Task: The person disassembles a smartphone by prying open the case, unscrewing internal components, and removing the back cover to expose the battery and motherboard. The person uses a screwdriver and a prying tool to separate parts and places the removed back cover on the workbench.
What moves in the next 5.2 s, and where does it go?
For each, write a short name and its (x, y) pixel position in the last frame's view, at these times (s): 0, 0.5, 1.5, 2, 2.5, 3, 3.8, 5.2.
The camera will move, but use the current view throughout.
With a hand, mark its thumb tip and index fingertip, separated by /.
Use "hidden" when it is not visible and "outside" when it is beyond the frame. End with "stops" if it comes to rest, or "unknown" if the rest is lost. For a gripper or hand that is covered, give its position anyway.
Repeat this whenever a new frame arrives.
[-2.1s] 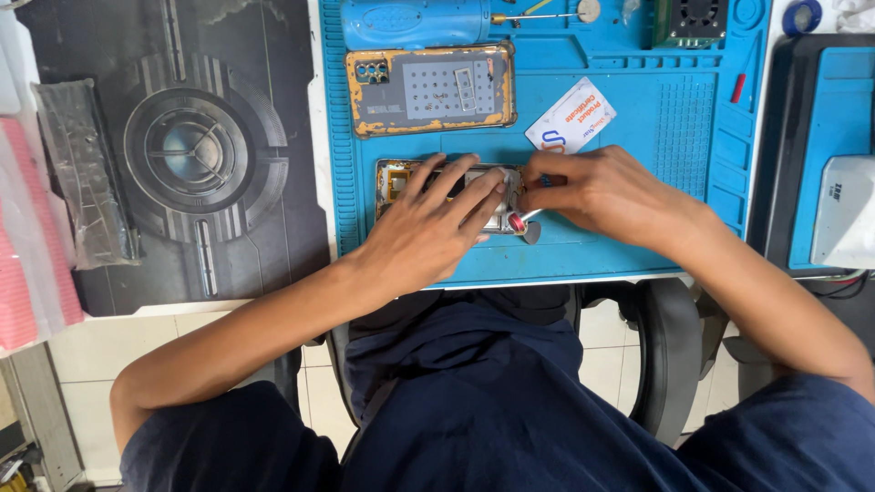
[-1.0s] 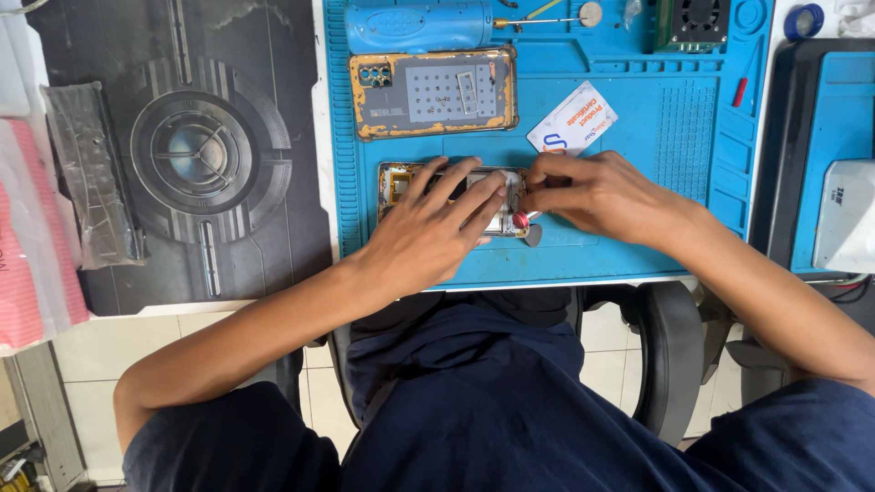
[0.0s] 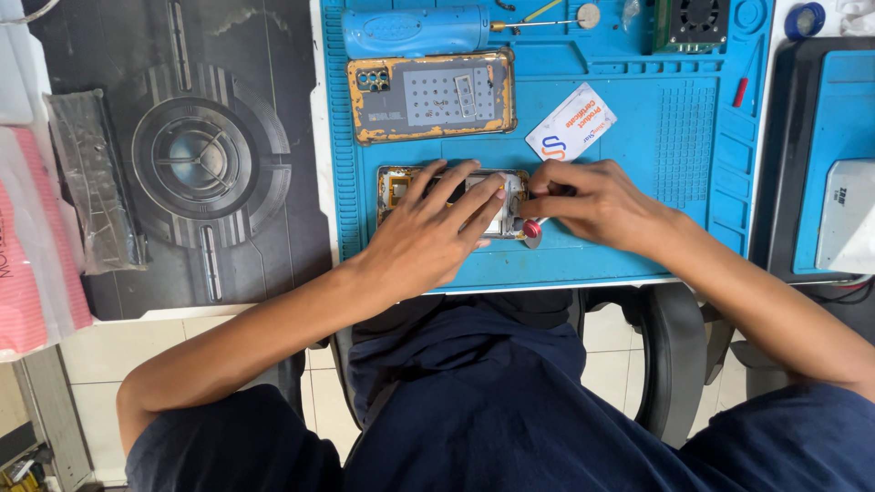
silver screwdriver with red cap: (540, 220) (546, 212) (534, 200) (620, 144) (628, 143) (577, 172) (561, 194) (555, 190)
right hand: (544, 214)/(524, 212) (540, 211)/(524, 205) (538, 211)/(524, 195) (575, 157)/(598, 149) (609, 152)/(613, 136) (568, 172)/(581, 161) (549, 202)/(567, 171) (578, 183)/(558, 164)

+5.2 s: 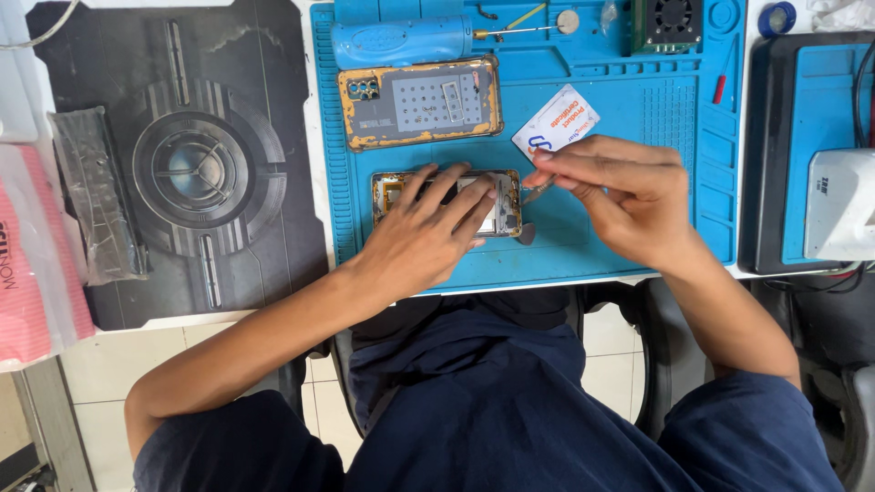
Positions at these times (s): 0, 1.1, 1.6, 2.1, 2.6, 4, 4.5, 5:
left hand: (482, 241)/(489, 189) (484, 241)/(489, 192) (483, 241)/(490, 191) (483, 240)/(489, 190) (483, 240)/(490, 190) (471, 235)/(510, 200) (465, 232)/(503, 203) (466, 232)/(502, 203)
right hand: (564, 180)/(543, 161) (557, 169)/(536, 138) (548, 188)/(540, 142) (558, 164)/(539, 129) (570, 159)/(556, 125) (540, 170)/(534, 117) (528, 184)/(532, 132) (538, 169)/(536, 133)

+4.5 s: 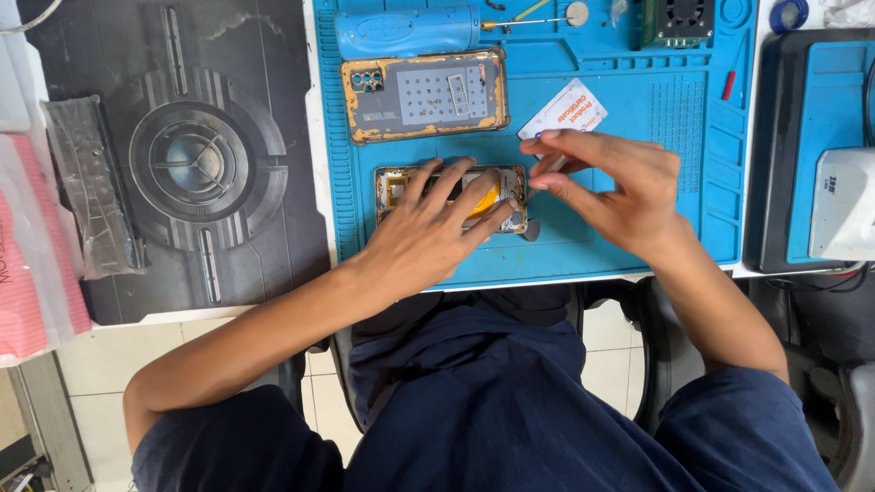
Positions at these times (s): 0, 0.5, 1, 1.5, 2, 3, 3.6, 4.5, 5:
silver screwdriver with red cap: (550, 169) (551, 176) (552, 174) (561, 159) (559, 155) (563, 156) (560, 156) (570, 159) (557, 181)
right hand: (533, 181)/(539, 129) (545, 167)/(544, 130) (552, 169)/(554, 136) (560, 151)/(577, 91) (559, 136)/(573, 99) (569, 127)/(574, 103) (567, 130)/(573, 105) (575, 143)/(597, 104) (545, 180)/(560, 141)

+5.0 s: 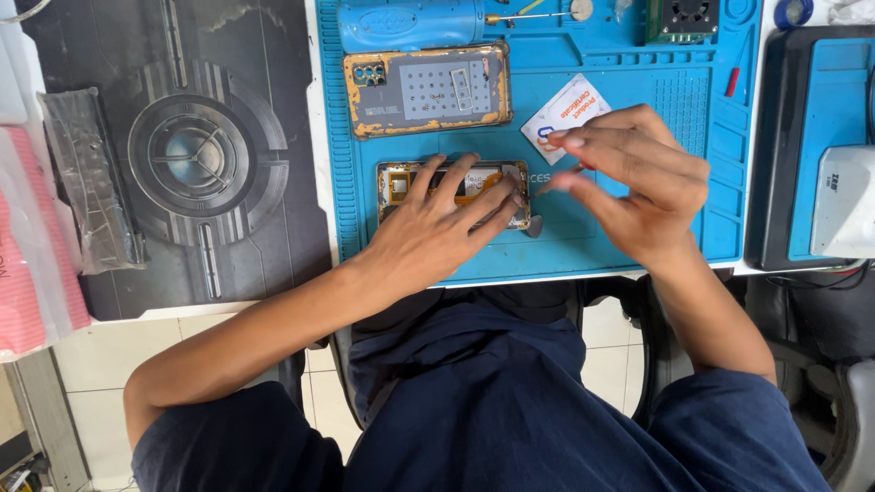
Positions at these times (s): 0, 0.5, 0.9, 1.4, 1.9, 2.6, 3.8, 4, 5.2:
silver screwdriver with red cap: (561, 178) (557, 173) (555, 178) (587, 171) (585, 179) (581, 189) (562, 178) (551, 180) (559, 156)
thin metal prying pick: (533, 227) (533, 227) (533, 227) (533, 227) (541, 223) (552, 203) stops
right hand: (548, 177)/(564, 136) (568, 154)/(560, 119) (557, 177)/(557, 142) (609, 151)/(615, 115) (539, 238)/(546, 216) (599, 174)/(599, 157) (536, 196)/(543, 142) (542, 187)/(539, 141) (545, 188)/(577, 100)

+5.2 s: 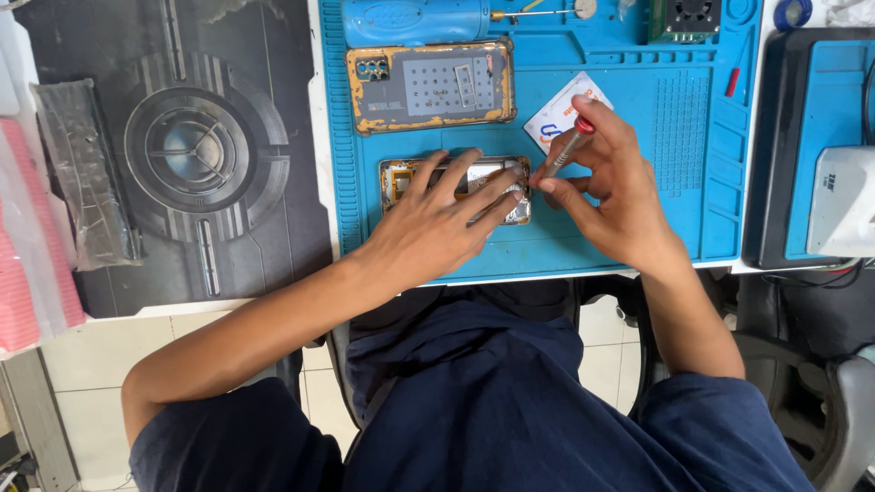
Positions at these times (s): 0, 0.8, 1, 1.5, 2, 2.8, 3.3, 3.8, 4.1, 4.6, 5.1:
silver screwdriver with red cap: (562, 154) (561, 196) (558, 199) (565, 182) (562, 186) (564, 176) (571, 172) (579, 161) (582, 162) (579, 161) (605, 164)
left hand: (480, 231)/(509, 195) (481, 230)/(510, 198) (480, 229)/(512, 195) (480, 227)/(516, 197) (473, 228)/(514, 203) (475, 234)/(518, 201) (475, 236)/(513, 202) (475, 235)/(512, 201) (478, 232)/(506, 187) (489, 233)/(513, 171) (505, 235)/(532, 148)
right hand: (546, 187)/(581, 99) (536, 206)/(570, 171) (557, 194)/(569, 170) (567, 177)/(579, 146) (572, 168)/(573, 144) (556, 164)/(575, 128) (574, 169)/(583, 134) (594, 139)/(616, 103) (596, 132)/(613, 111) (596, 133)/(605, 115) (620, 121)/(626, 101)

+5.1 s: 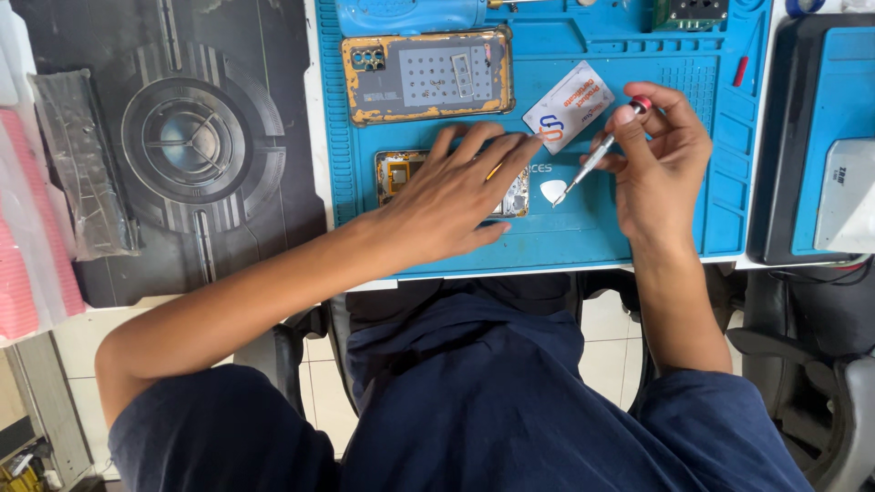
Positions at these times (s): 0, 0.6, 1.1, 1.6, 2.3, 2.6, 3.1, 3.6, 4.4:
silver screwdriver with red cap: (597, 153) (612, 148) (612, 150) (653, 142) (645, 147) stops
opened smartphone body: (451, 184) (451, 184) (451, 184) (451, 184) (451, 184) (451, 186) (501, 207) (520, 206) (535, 209)
thin metal prying pick: (552, 190) (552, 190) (552, 190) (552, 190) (552, 190) (547, 193) (551, 199) (559, 209) (580, 240)
left hand: (503, 229)/(529, 139) (546, 187)/(543, 179) (542, 188)/(546, 178) (512, 182)/(502, 170) (484, 190)/(500, 129) (491, 227)/(534, 131) (491, 256)/(565, 166) (481, 250)/(554, 183) (512, 257)/(570, 190)
right hand: (620, 110)/(626, 90) (647, 109)/(655, 88) (640, 112)/(655, 86) (674, 100)/(707, 74) (557, 209)/(565, 174) (553, 211)/(558, 183) (553, 208)/(559, 173) (577, 172)/(584, 154) (560, 230)/(600, 221)

